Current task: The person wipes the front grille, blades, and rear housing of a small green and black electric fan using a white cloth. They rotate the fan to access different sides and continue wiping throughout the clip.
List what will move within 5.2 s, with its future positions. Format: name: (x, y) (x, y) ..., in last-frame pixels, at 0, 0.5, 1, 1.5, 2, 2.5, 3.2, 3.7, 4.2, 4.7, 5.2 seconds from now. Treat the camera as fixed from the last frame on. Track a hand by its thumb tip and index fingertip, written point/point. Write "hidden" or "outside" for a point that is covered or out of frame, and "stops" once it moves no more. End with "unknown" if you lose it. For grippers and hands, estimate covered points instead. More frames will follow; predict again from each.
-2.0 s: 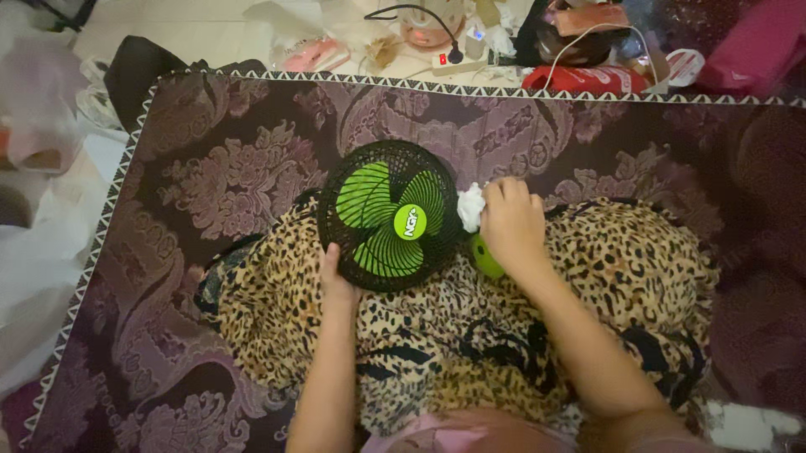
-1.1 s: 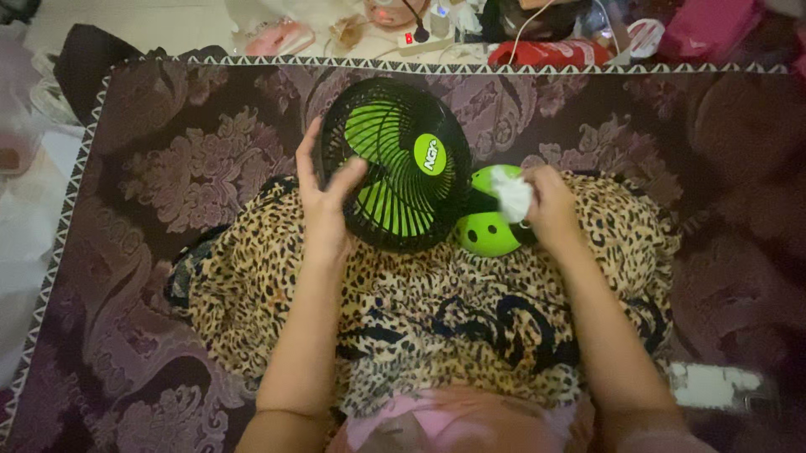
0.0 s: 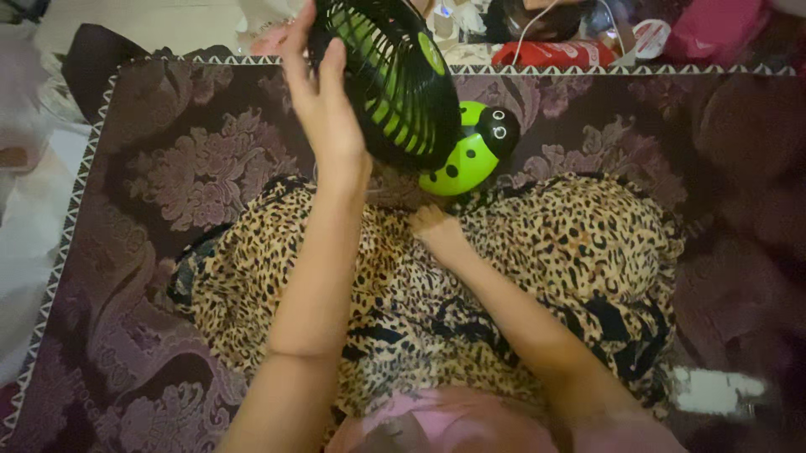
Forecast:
green and black electric fan: (403, 94) (445, 79) (443, 71) (446, 71) (453, 71) (455, 68) (424, 113) (416, 198) (448, 260) (455, 275) (454, 272)
white cloth: hidden (487, 140) (462, 127) (417, 164) (500, 102) (461, 136) hidden hidden (437, 139) (413, 159) (474, 234)
left hand: (335, 50)/(307, 12) outside outside outside outside outside (387, 117)/(382, 57) (359, 254)/(386, 176) (403, 366)/(435, 312) (421, 382)/(450, 352) (414, 380)/(448, 349)
right hand: (423, 234)/(422, 227) (486, 143)/(504, 115) (481, 129)/(478, 117) (422, 182)/(417, 167) (495, 112)/(504, 95) (471, 155)/(474, 133) (470, 160)/(469, 142) (434, 176)/(421, 166) (452, 154)/(440, 145) (437, 172)/(421, 167) (455, 233)/(463, 234)

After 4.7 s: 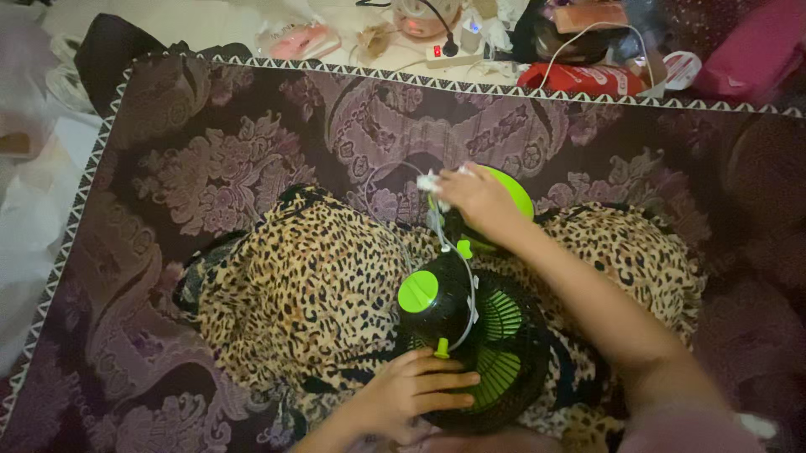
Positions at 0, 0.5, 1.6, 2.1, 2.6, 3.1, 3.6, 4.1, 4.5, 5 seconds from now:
green and black electric fan: (472, 315) (472, 311) (466, 291) (470, 320) (472, 318) (473, 314) (470, 256) (451, 234) (441, 184) (460, 148)
white cloth: (431, 185) (493, 270) (495, 374) (483, 275) (432, 274) (431, 270) (480, 215) (456, 231) (453, 106) (498, 62)
left hand: (434, 427)/(466, 400) (426, 424)/(464, 397) (471, 429)/(475, 411) (181, 282)/(212, 270) (402, 289)/(374, 244) (473, 363)/(420, 275) (485, 307)/(466, 197) (460, 292)/(438, 201) (449, 184)/(427, 182) (433, 169)/(415, 148)
right hand: (455, 200)/(438, 194) (473, 269)/(481, 269) (486, 331)/(476, 343) (495, 254)/(484, 249) (436, 272)/(421, 272) (450, 273)/(432, 267) (512, 229)/(488, 218) (470, 235)/(456, 226) (455, 115)/(455, 111) (491, 45)/(497, 46)

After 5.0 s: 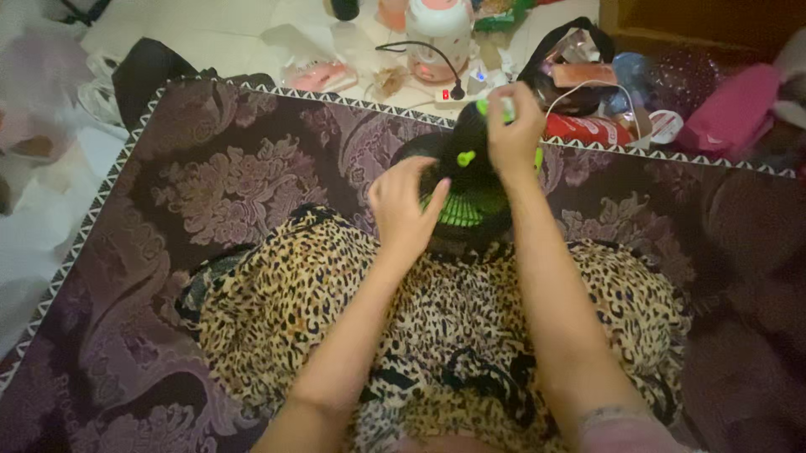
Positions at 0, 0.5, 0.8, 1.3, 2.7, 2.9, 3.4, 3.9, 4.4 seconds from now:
green and black electric fan: (466, 176) (475, 168) (479, 224) (455, 212) (477, 197) (476, 201) (465, 184) (460, 194) (489, 201)
white cloth: (501, 108) (512, 161) (517, 186) (524, 221) (457, 347) (456, 347) (446, 337) (449, 344) (465, 349)
left hand: (442, 191)/(428, 173) (440, 232)/(444, 175) (495, 249)/(490, 163) (488, 178)/(460, 123) (435, 154)/(429, 140) (442, 195)/(420, 164) (418, 191)/(394, 160) (467, 230)/(462, 206) (476, 227)/(477, 202)
right hand: (496, 94)/(501, 96) (523, 90)/(512, 91) (504, 136)/(488, 138) (552, 198)/(531, 206) (453, 335)/(460, 330) (450, 339)/(461, 336) (448, 328)/(454, 322) (447, 335)/(452, 329) (465, 356)/(468, 342)

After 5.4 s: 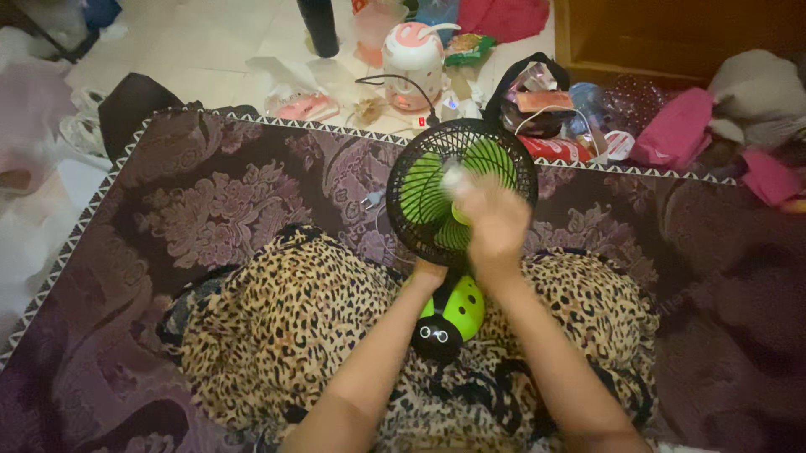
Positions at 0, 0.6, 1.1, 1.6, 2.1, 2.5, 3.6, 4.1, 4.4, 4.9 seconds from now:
green and black electric fan: (453, 220) (461, 215) (459, 219) (454, 218) (452, 210) (451, 201) (444, 208) (438, 203) stops
white cloth: (456, 181) (467, 120) (437, 136) (409, 191) (410, 230) (417, 213) (513, 155) (508, 198) (477, 229) (535, 213)
left hand: (456, 244)/(452, 223) (456, 245)/(454, 226) (456, 242)/(456, 221) (451, 237)/(447, 216) (446, 237)/(447, 220) (449, 238)/(445, 219) (445, 237)/(442, 216) stops
right hand: (466, 208)/(461, 195) (484, 165)/(466, 136) (459, 161)/(447, 143) (441, 204)/(432, 195) (440, 244)/(428, 232) (439, 238)/(430, 231) (523, 195)/(511, 181) (527, 198)/(525, 183) (501, 234)/(504, 221) (507, 226)/(514, 222)

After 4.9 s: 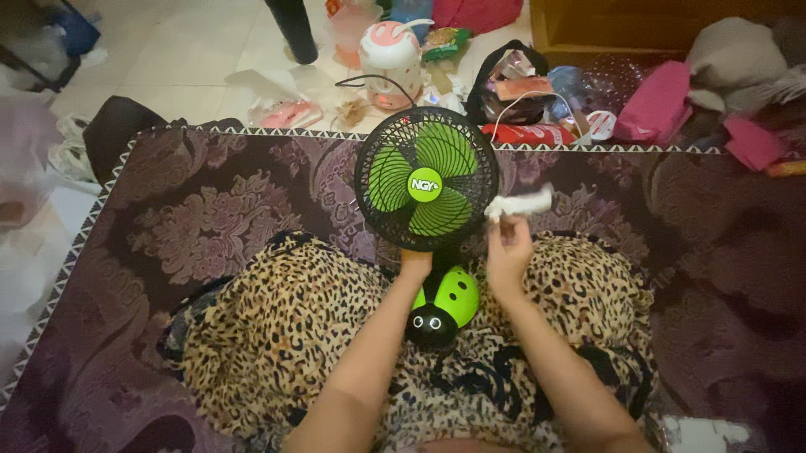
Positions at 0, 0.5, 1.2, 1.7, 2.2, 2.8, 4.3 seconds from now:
green and black electric fan: (427, 204) (429, 203) (434, 197) (443, 193) (443, 192) (443, 190) (449, 196)
white cloth: (519, 204) (461, 145) (406, 197) (376, 217) (395, 199) (383, 216) (394, 265)
right hand: (493, 218)/(499, 214) (487, 171)/(480, 156) (430, 211)/(422, 198) (401, 228)/(391, 217) (421, 208)/(407, 201) (412, 229)/(395, 220) (411, 275)/(399, 256)

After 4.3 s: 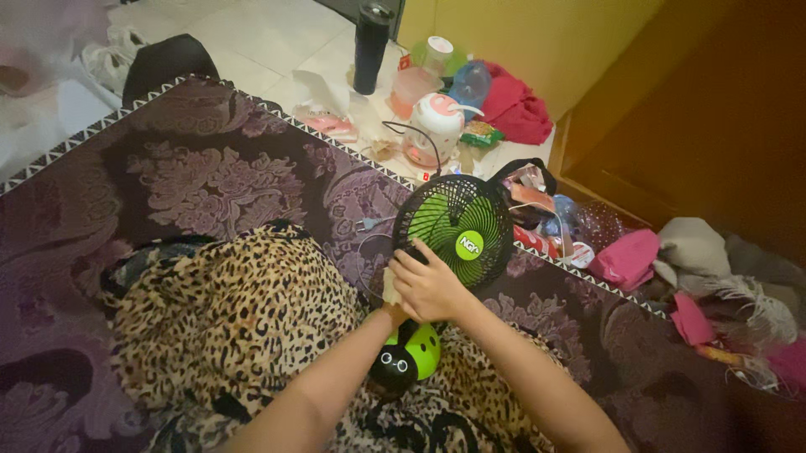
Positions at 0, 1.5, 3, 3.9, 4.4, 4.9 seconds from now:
white cloth: (392, 286) (465, 232) (431, 203) (411, 203) (407, 221) (403, 221)
left hand: (424, 280)/(415, 258) (430, 275)/(430, 254) (429, 273)/(427, 251) (426, 269)/(419, 245) (426, 265)/(423, 244) (418, 261)/(416, 241)
right hand: (404, 301)/(399, 279) (462, 232)/(464, 217) (440, 219)/(432, 204) (403, 235)/(396, 219) (403, 254)/(397, 239) (409, 256)/(400, 237)

